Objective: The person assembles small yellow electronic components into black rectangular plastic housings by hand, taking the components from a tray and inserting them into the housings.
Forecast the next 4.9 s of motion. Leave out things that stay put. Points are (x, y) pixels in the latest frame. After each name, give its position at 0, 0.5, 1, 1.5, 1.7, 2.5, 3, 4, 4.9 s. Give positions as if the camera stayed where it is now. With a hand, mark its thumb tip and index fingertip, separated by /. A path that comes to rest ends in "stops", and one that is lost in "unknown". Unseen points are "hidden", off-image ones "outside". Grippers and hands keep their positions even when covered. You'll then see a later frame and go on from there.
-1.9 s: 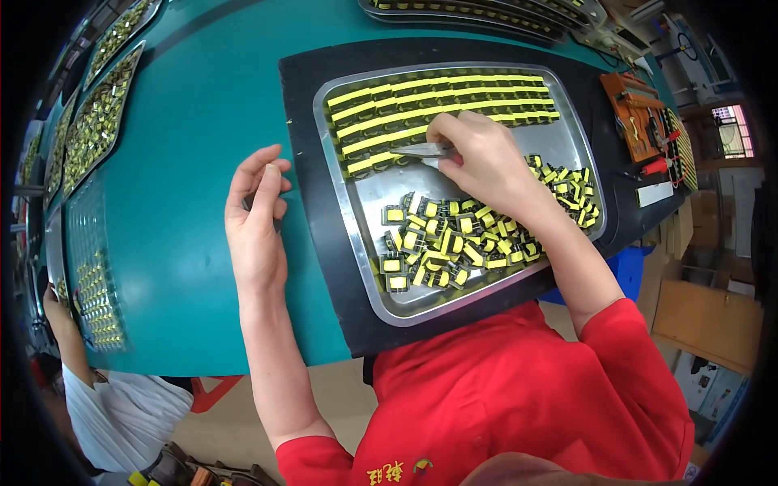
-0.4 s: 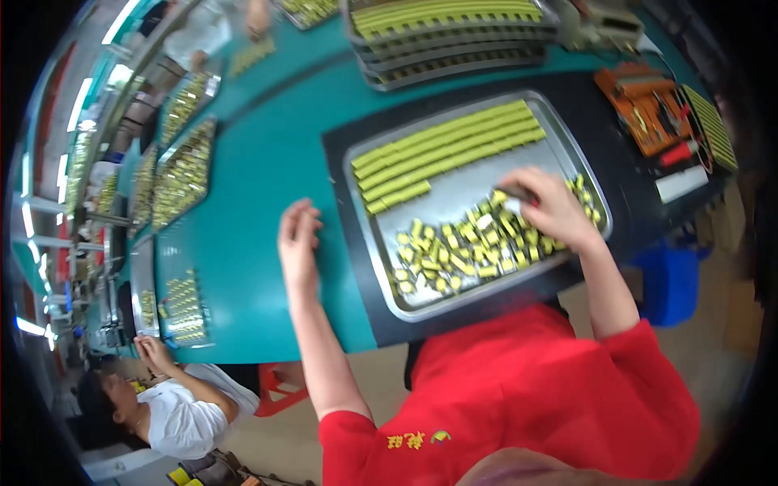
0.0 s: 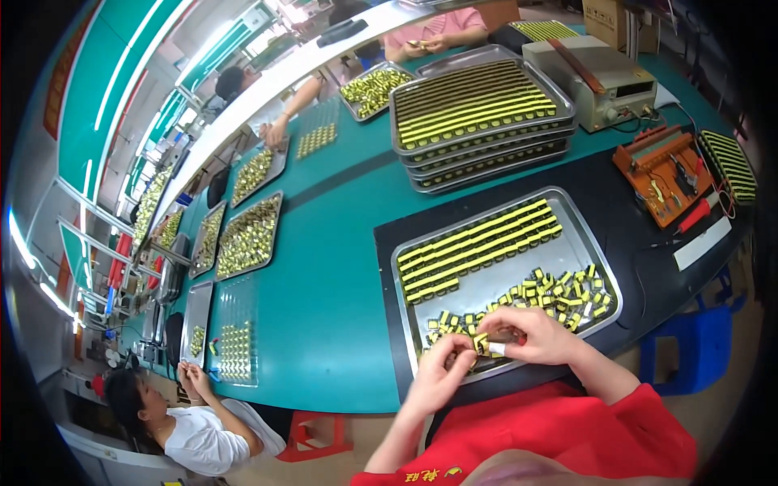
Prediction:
metal tweezers: (504, 337) (521, 332) (537, 329) (536, 313) (532, 306) (543, 321) (522, 337) (493, 371) (515, 373)
small yellow and black transformer: (481, 344) (499, 333) (511, 331) (505, 323) (497, 321) (509, 330) (493, 343) (466, 363) (484, 344)
small dark flat plate: hidden hidden hidden hidden hidden hidden (461, 353) (447, 362) (448, 358)
left hand: (468, 351)/(468, 348) (490, 342)/(491, 343) (502, 336)/(505, 342) (491, 331)/(494, 335) (486, 330)/(490, 335) (493, 336)/(492, 338) (414, 327)/(460, 301) (396, 350)/(455, 308) (482, 360)/(450, 322)
right hand: (502, 348)/(485, 329) (512, 344)/(498, 325) (530, 340)/(517, 325) (511, 331)/(507, 311) (510, 325)/(502, 303) (521, 333)/(516, 310) (499, 350)/(493, 330) (475, 371)/(467, 349) (495, 350)/(490, 338)

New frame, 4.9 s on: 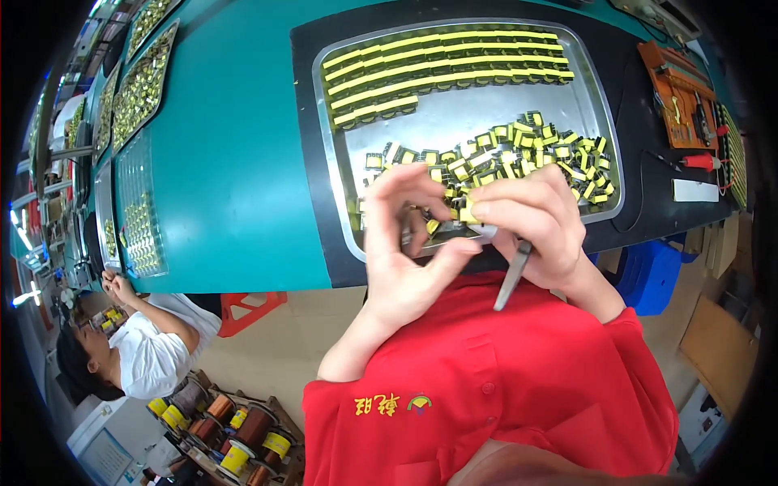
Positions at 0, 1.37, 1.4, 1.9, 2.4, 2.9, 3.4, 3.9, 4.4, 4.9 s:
metal tweezers: (514, 270) (522, 238) (518, 226) (501, 228) (487, 229) (488, 230) (495, 221) (491, 209) (536, 208) (467, 300)
small yellow and black transformer: (468, 211) (422, 206) (418, 202) (396, 206) (450, 240) (455, 230) (462, 219) (462, 218) (435, 220) (427, 238)
small dark flat plate: (407, 227) (387, 230) (381, 226) (404, 242) (433, 262) (432, 253) (436, 251) (440, 249) (414, 249) (406, 257)
left hand: (464, 239)/(413, 166) (438, 219)/(405, 175) (434, 217)/(405, 180) (403, 217)/(403, 177) (465, 251)/(466, 204) (464, 243)/(472, 208) (474, 230)/(472, 193) (471, 233)/(471, 195) (464, 241)/(444, 199) (461, 245)/(433, 219)
right hand: (480, 221)/(485, 206) (474, 221)/(470, 213) (481, 224)/(481, 216) (489, 316)/(472, 315) (515, 218)/(492, 196) (509, 218)/(494, 200) (507, 197)/(489, 176) (506, 195)/(487, 178) (514, 205)/(502, 187) (463, 248)/(463, 239)

